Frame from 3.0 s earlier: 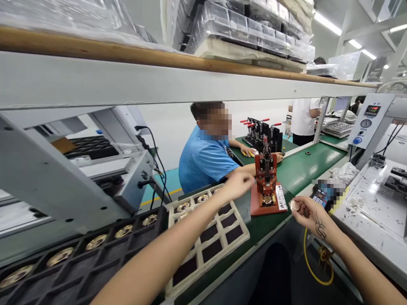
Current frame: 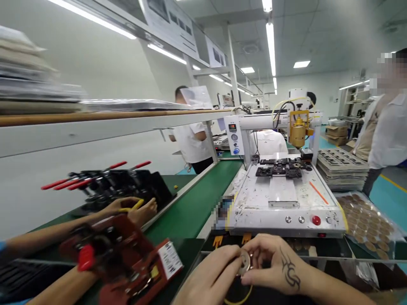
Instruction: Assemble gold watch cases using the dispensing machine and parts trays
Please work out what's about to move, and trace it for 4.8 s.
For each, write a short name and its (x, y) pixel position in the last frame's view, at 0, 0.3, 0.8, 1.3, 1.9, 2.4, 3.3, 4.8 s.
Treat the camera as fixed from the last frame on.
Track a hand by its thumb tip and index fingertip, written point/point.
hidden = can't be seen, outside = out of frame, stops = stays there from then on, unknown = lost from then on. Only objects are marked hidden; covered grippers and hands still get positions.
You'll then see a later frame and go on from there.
gold watch case: (244, 262) (295, 230) (343, 191) (314, 172) (299, 171) (296, 168) stops
gold watch case: (294, 165) (294, 165) (300, 172) (302, 165) (269, 177) (263, 227) (300, 263) (268, 267)
right hand: (236, 297)/(238, 263) (290, 245)/(287, 227) (340, 198)/(339, 190) (310, 176)/(312, 173) (297, 176)/(299, 175) (327, 199)/(331, 198) (308, 256)/(303, 253) (292, 266)/(300, 282)

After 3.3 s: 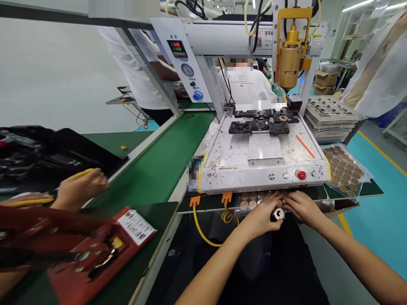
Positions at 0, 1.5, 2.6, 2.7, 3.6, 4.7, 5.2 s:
gold watch case: (105, 262) (105, 262) (105, 262) (105, 262) (105, 262) (105, 262) (96, 261)
gold watch case: (279, 214) (251, 236) (258, 235) (258, 234) (240, 241) (138, 240) (130, 232)
round brown-filmed watch glass: hidden (273, 232) (258, 238) (258, 238) (237, 244) hidden hidden
left hand: (279, 222)/(283, 212) (245, 239)/(254, 221) (258, 245)/(261, 224) (256, 245)/(259, 224) (236, 248)/(240, 246) outside (102, 256)/(94, 262)
right hand: (286, 205)/(281, 202) (272, 225)/(279, 235) (260, 234)/(269, 239) (260, 234)/(264, 235) (241, 253)/(234, 231) (129, 253)/(121, 248) (114, 250)/(123, 240)

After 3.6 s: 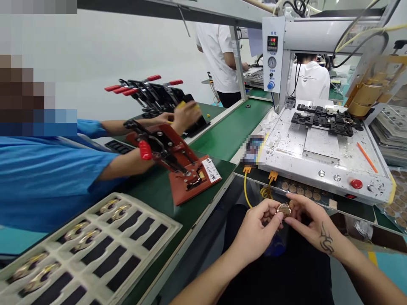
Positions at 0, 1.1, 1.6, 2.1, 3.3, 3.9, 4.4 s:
gold watch case: (193, 181) (193, 181) (191, 180) (70, 222) (151, 232) (155, 246) outside
gold watch case: (284, 211) (222, 175) (209, 171) hidden (187, 187) stops
left hand: (285, 212)/(285, 213) (112, 129)/(114, 139) (195, 178)/(190, 180) (62, 231)/(69, 219) (146, 249)/(152, 222) (129, 261)/(137, 256) outside
right hand: (285, 218)/(283, 200) (217, 181)/(213, 176) (200, 178)/(204, 174) unknown

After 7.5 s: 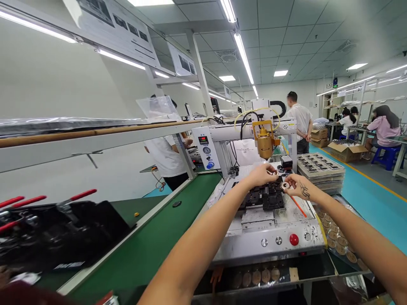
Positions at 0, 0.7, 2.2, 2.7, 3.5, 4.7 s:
gold watch case: (276, 173) (237, 210) (273, 291) (254, 304) outside outside
gold watch case: (286, 185) (279, 186) (275, 178) stops
round brown-filmed watch glass: hidden hidden hidden (278, 290) outside outside
left hand: (278, 178)/(276, 175) (240, 218)/(244, 207) (275, 304)/(279, 287) outside/(256, 293) outside outside
right hand: (282, 189)/(285, 185) (274, 185)/(278, 185) outside (275, 292)/(283, 292) outside outside

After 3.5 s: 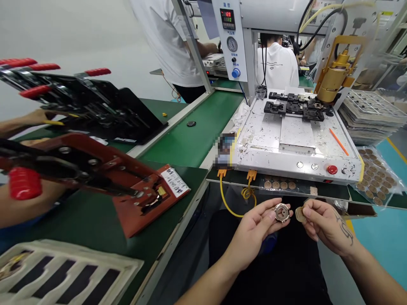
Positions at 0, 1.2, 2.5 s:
gold watch case: (281, 213) (283, 217) (251, 217)
round brown-filmed watch glass: (301, 214) (284, 220) (252, 216)
left hand: (277, 211)/(283, 200) (283, 220)/(287, 205) (247, 224)/(246, 213)
right hand: (302, 207)/(306, 220) (287, 213)/(292, 223) (260, 220)/(245, 210)

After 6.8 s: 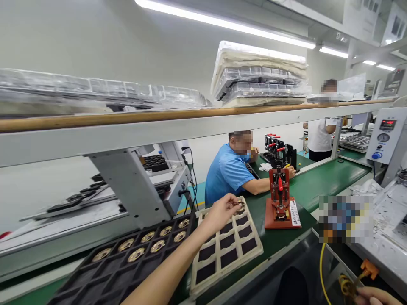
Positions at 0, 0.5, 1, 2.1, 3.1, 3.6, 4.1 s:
gold watch case: (240, 206) (384, 262) outside outside outside stops
left hand: (241, 206)/(240, 207) (363, 259)/(369, 264) outside outside outside outside outside

